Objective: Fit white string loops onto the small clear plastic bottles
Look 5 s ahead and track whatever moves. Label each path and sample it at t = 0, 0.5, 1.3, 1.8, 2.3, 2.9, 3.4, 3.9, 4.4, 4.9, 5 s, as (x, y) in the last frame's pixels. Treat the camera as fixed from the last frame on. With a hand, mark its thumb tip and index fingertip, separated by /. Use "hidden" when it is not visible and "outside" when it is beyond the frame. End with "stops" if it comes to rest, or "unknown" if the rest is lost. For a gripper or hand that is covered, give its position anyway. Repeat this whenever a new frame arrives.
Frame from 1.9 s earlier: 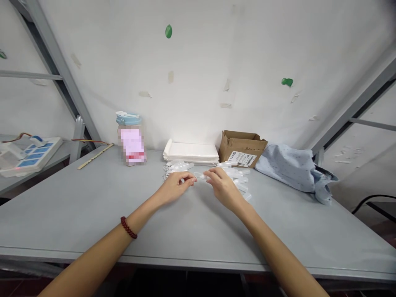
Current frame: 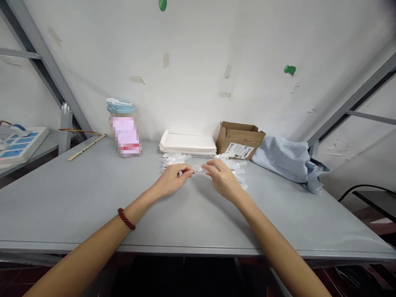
left hand: (192, 170)/(195, 176) (194, 171)/(196, 177) (194, 172)/(195, 178) (194, 172)/(195, 179) (195, 173)/(195, 181) (196, 173)/(195, 180) (194, 169)/(193, 174) (189, 167)/(190, 166) (187, 169)/(189, 174) (188, 167)/(189, 169) (189, 166)/(189, 166)
right hand: (211, 170)/(200, 168) (213, 169)/(201, 167) (217, 171)/(200, 170) (213, 172)/(198, 171) (210, 171)/(198, 172) (205, 169)/(196, 169) (202, 172)/(199, 166) (207, 168)/(203, 165) stops

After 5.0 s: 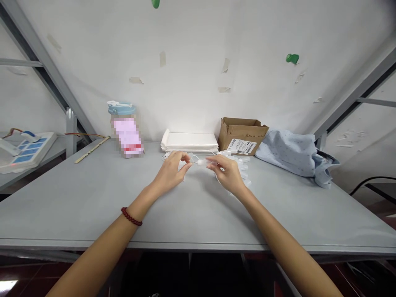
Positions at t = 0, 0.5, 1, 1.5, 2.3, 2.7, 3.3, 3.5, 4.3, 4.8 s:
small clear plastic bottle with white cap: (205, 163) (203, 167) (175, 152) stops
small clear plastic bottle with white cap: hidden hidden hidden (225, 154) (225, 154) (224, 154) (218, 152) (208, 157) (204, 161) (206, 161)
left hand: (190, 164)/(190, 165) (189, 168)/(192, 171) (164, 151)/(166, 155) (165, 153)/(167, 155) (165, 154)/(167, 153) (163, 150)/(165, 151) (175, 155)/(177, 152) (188, 161)/(190, 157) (191, 162)/(194, 164) (191, 163)/(194, 165)
right hand: (209, 165)/(203, 162) (207, 168)/(202, 165) (214, 164)/(213, 159) (226, 161)/(223, 160) (225, 159)/(224, 151) (227, 157)/(224, 151) (222, 155)/(217, 150) (214, 158)/(208, 154) (209, 162)/(206, 158) (210, 162)/(206, 158)

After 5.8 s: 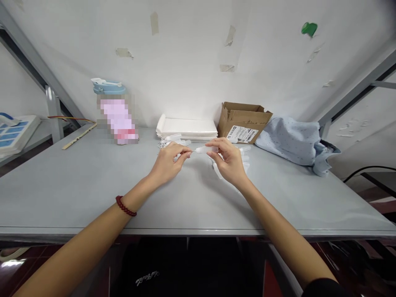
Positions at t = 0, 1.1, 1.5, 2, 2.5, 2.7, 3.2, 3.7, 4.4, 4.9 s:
small clear plastic bottle with white cap: (204, 149) (205, 146) (201, 151) (205, 152) (204, 154) (204, 155) (204, 153) (172, 135) (173, 138) (173, 137)
small clear plastic bottle with white cap: (218, 171) (218, 171) (218, 171) (218, 171) (218, 171) (218, 171) (218, 171) (218, 171) (220, 172) (210, 163)
left hand: (190, 153)/(193, 154) (190, 150)/(192, 145) (189, 151)/(190, 155) (191, 155)/(192, 157) (192, 155)/(194, 158) (192, 156)/(194, 160) (188, 149)/(191, 154) (158, 134)/(159, 138) (162, 138)/(164, 141) (181, 151)/(183, 154)
right hand: (208, 151)/(204, 147) (210, 150)/(203, 143) (206, 153)/(200, 148) (208, 152)/(202, 149) (207, 153)/(202, 150) (206, 155)/(201, 152) (205, 152)/(203, 148) (212, 154)/(218, 143) (214, 170)/(218, 167) (207, 165)/(208, 167)

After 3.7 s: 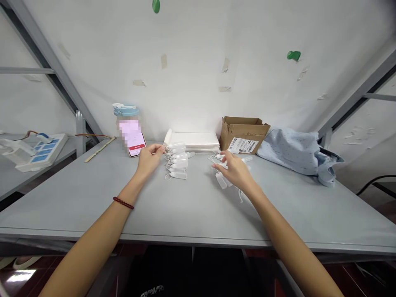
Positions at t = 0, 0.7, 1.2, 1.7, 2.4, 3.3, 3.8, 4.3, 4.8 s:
small clear plastic bottle with white cap: (222, 181) (222, 181) (212, 174) (208, 174) (208, 173) stops
left hand: (166, 147)/(167, 151) (169, 151)/(171, 153) (186, 163)/(187, 165) (193, 167)/(194, 170) (197, 168)/(198, 169) (198, 166)/(198, 168) stops
right hand: (214, 164)/(220, 155) (217, 180)/(221, 177) (210, 175)/(211, 177) (206, 175)/(206, 177) (206, 174)/(206, 178) (204, 173)/(206, 178) (204, 171)/(204, 174) stops

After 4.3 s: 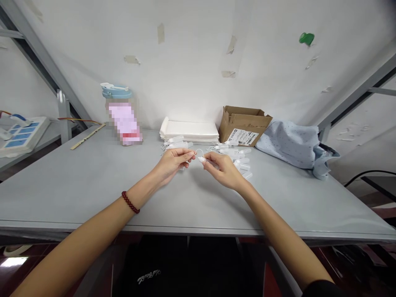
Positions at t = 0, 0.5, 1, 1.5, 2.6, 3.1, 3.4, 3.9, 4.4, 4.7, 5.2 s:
small clear plastic bottle with white cap: (206, 162) (206, 162) (205, 161) (204, 161) (203, 162) (203, 161) (201, 162) (175, 139) stops
small clear plastic bottle with white cap: hidden hidden hidden hidden hidden hidden hidden hidden (229, 143) (228, 145) (212, 149)
left hand: (196, 154)/(196, 157) (196, 154)/(195, 157) (196, 154)/(196, 157) (196, 155)/(197, 156) (198, 158)/(196, 161) (196, 157)/(195, 161) (196, 160)/(195, 165) (165, 138)/(165, 142) (160, 141)/(163, 139) (161, 146)/(164, 141) (164, 141)/(166, 139)
right hand: (203, 162)/(203, 165) (203, 161)/(203, 165) (203, 161)/(202, 165) (202, 162)/(201, 165) (201, 162)/(200, 168) (201, 162)/(200, 166) (200, 166)/(198, 166) (230, 142)/(228, 138) (233, 144)/(227, 142) (235, 144)/(229, 140) (212, 151)/(207, 146)

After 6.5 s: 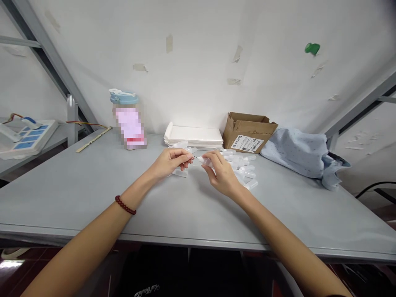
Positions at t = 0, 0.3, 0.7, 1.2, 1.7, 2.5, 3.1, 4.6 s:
small clear plastic bottle with white cap: (205, 160) (205, 160) (205, 160) (205, 163) (205, 161) (203, 165) (202, 165) (180, 146)
left hand: (193, 156)/(193, 162) (192, 156)/(193, 160) (193, 156)/(193, 162) (195, 159)/(193, 166) (194, 157)/(195, 164) (196, 160)/(195, 167) (197, 160)/(194, 168) (169, 145)/(171, 146)
right hand: (205, 165)/(200, 159) (205, 165)/(201, 159) (206, 165)/(201, 159) (208, 165)/(201, 162) (209, 164)/(202, 161) (206, 166)/(197, 163) (206, 166)/(198, 163) (230, 176)/(234, 177)

